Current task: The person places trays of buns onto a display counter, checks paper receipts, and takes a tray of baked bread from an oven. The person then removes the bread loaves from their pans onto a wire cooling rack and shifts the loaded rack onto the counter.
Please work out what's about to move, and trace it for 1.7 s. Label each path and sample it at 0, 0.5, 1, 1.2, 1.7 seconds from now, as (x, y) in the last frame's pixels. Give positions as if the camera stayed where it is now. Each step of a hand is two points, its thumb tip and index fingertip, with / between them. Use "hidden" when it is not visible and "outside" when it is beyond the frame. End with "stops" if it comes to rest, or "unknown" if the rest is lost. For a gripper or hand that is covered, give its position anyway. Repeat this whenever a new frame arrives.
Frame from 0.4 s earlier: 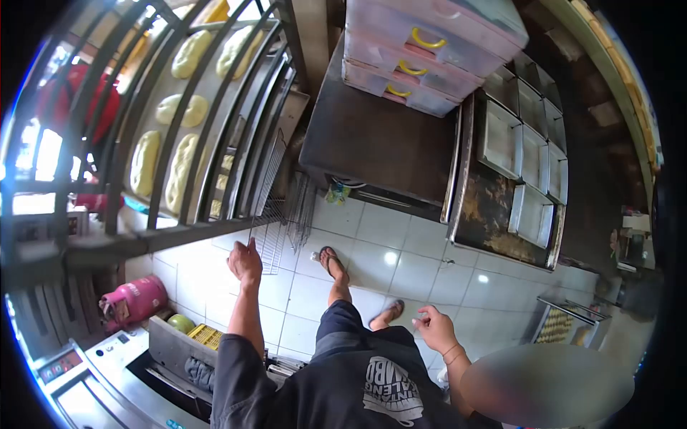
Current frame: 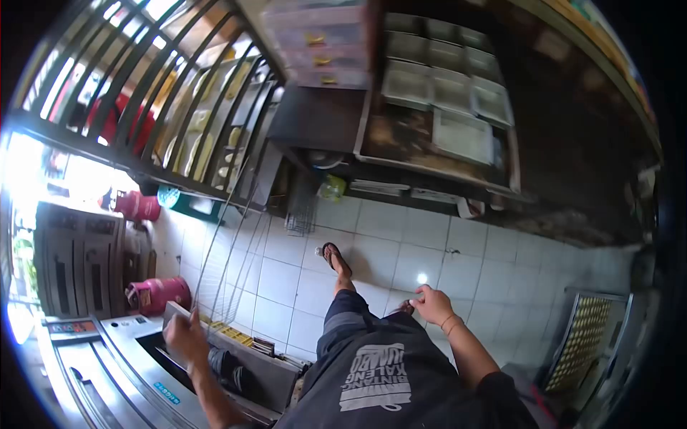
wire cooling rack: (234, 245) (525, 321) (609, 224) (605, 190) (577, 150)
left hand: (195, 311)/(189, 325) (422, 384)/(408, 406) (575, 222)/(563, 234) (555, 183)/(543, 197) (537, 157)/(530, 168)
right hand: (414, 301)/(419, 295) (456, 344)/(456, 342) (568, 301)/(567, 296) (593, 267)/(592, 265) (588, 209)/(586, 208)

